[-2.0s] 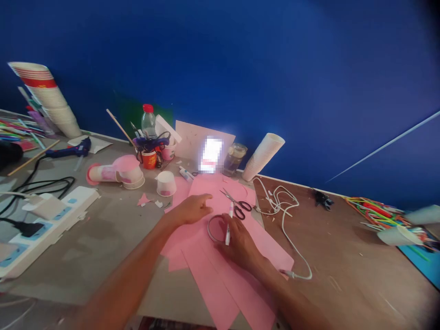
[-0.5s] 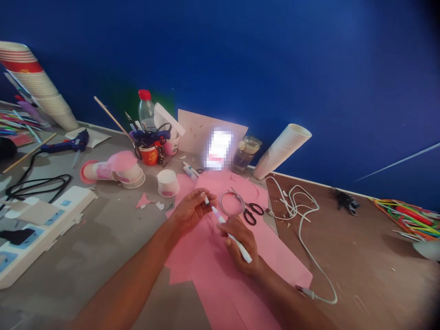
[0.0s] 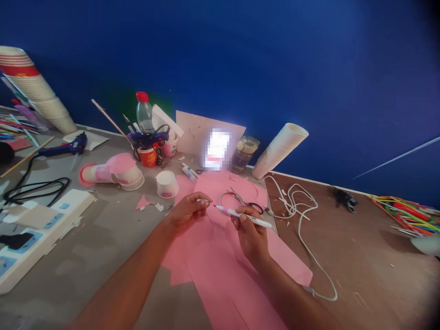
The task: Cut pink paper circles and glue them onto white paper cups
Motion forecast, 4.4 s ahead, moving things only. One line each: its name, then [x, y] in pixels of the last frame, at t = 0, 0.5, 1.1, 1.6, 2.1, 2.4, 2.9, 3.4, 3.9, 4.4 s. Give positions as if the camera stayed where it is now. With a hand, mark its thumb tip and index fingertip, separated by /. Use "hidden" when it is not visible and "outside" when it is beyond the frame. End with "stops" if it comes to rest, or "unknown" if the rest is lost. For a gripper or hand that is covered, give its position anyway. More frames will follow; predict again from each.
white marker pen: [244, 216] [241, 218] [239, 221] [241, 227] [241, 235] [238, 219] [201, 190] [182, 195] stops
small pen cap: [203, 202] [204, 204] [216, 212] [218, 216] [218, 221] hidden hidden hidden hidden hidden
thin metal ring: [231, 203] [231, 203] [231, 203] [231, 203] [231, 203] [231, 203] [229, 203] [228, 204] [228, 204] [180, 177]
left hand: [208, 201]/[208, 202] [212, 206]/[212, 208] [214, 204]/[219, 214] [217, 206]/[222, 217] [218, 207]/[223, 217] [197, 188]/[202, 190] [209, 213]/[210, 225] [210, 214]/[212, 223] [215, 217]/[215, 224] [215, 219]/[213, 228]
right hand: [242, 214]/[238, 213] [238, 217]/[234, 216] [234, 220]/[228, 218] [236, 226]/[226, 226] [232, 230]/[223, 232] [232, 219]/[227, 213] [194, 199]/[196, 177] [223, 199]/[219, 188] [225, 212]/[232, 190] [180, 186]/[188, 164]

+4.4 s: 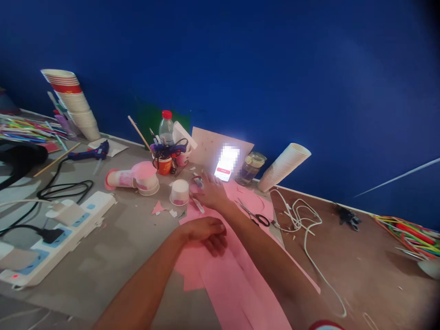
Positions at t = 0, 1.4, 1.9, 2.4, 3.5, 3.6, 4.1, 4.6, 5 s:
thin metal ring: [197, 186] [208, 187] stops
black-handled scissors: [254, 215] [256, 215] [270, 216] [273, 216] [269, 211] [269, 212] [269, 215] [275, 219] [243, 248]
pink paper sheet with curved cutout: [214, 214] [214, 214] [214, 214] [214, 214] hidden hidden [207, 193] [206, 195] [198, 190]
left hand: [229, 227]/[225, 236] [223, 216]/[223, 223] stops
right hand: [193, 194]/[201, 175] [260, 225]/[259, 216] [271, 224]/[273, 218] [257, 229]/[258, 220] [272, 219]/[268, 216] [274, 219]/[271, 215] [277, 225]/[275, 216] [274, 225]/[266, 210] [246, 260]/[233, 244]

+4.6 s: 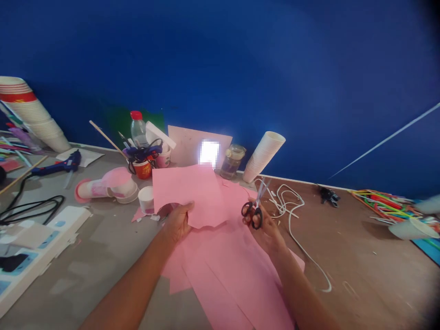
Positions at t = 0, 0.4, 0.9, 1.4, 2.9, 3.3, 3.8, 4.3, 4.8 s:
black-handled scissors: [254, 208] [223, 242] [218, 237] [230, 225] [226, 230] stops
pink paper sheet with curved cutout: [191, 193] [182, 189] [186, 185] [195, 195] [193, 203] stops
left hand: [196, 202]/[197, 197] [190, 197]/[192, 193] [192, 196]/[191, 186] [211, 207]/[208, 210] [220, 218]/[212, 236] [222, 218]/[214, 237] [222, 219]/[217, 240] [223, 219]/[219, 241] [223, 218]/[215, 238]
right hand: [253, 215]/[247, 201] [225, 253]/[215, 239] [220, 244]/[212, 239] [228, 227]/[222, 222] [224, 232]/[219, 235] stops

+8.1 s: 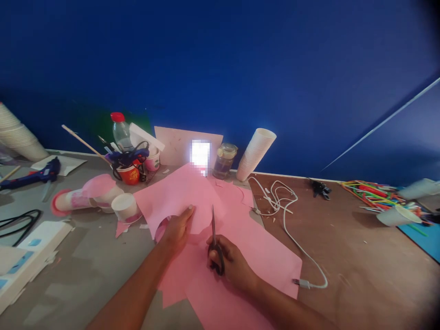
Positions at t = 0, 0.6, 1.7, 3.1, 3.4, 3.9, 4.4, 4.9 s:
pink paper sheet with curved cutout: [181, 196] [186, 196] [185, 195] [192, 201] stops
left hand: [194, 206]/[195, 208] [193, 206]/[195, 206] [193, 207]/[195, 209] [198, 213]/[200, 216] [197, 213]/[199, 216] [197, 213]/[199, 218] [196, 212]/[197, 217] [195, 212]/[195, 217]
right hand: [209, 248]/[209, 246] [207, 255]/[208, 249] [207, 258]/[207, 251] [210, 253]/[210, 247] [209, 253]/[209, 247] [209, 256]/[209, 249] [208, 259]/[208, 251] [208, 260]/[208, 251]

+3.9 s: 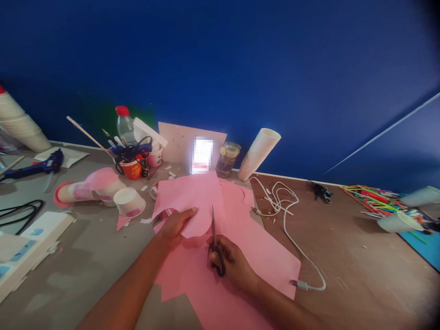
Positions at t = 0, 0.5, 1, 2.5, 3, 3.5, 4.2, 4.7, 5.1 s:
pink paper sheet with curved cutout: [192, 199] [191, 199] [191, 199] [190, 197] [193, 200] [195, 203] [199, 205] stops
left hand: [198, 210]/[199, 215] [197, 209]/[198, 214] [196, 209]/[196, 214] [193, 208]/[190, 214] [196, 211]/[195, 218] [197, 213]/[194, 222] stops
right hand: [209, 253]/[209, 246] [208, 256]/[208, 248] [208, 257]/[208, 249] [209, 257]/[208, 251] [214, 253]/[205, 246] [218, 248]/[209, 246] [219, 246]/[214, 251] [218, 248]/[216, 253] [218, 248]/[216, 253]

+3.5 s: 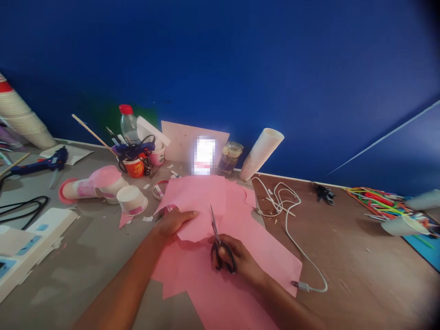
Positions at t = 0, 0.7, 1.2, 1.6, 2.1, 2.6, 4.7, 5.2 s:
black-handled scissors: [219, 240] [220, 240] [220, 240] [219, 241] [219, 241] [219, 243] [219, 247] [248, 241]
pink paper sheet with curved cutout: [197, 202] [200, 204] [200, 205] [200, 206] [200, 206] [199, 206] hidden [193, 209]
right hand: [219, 247]/[210, 245] [221, 246]/[215, 250] [220, 248]/[218, 252] [219, 247]/[218, 252] [218, 248]/[217, 251] [215, 250]/[217, 254] [220, 262]/[221, 263] [255, 250]/[235, 243]

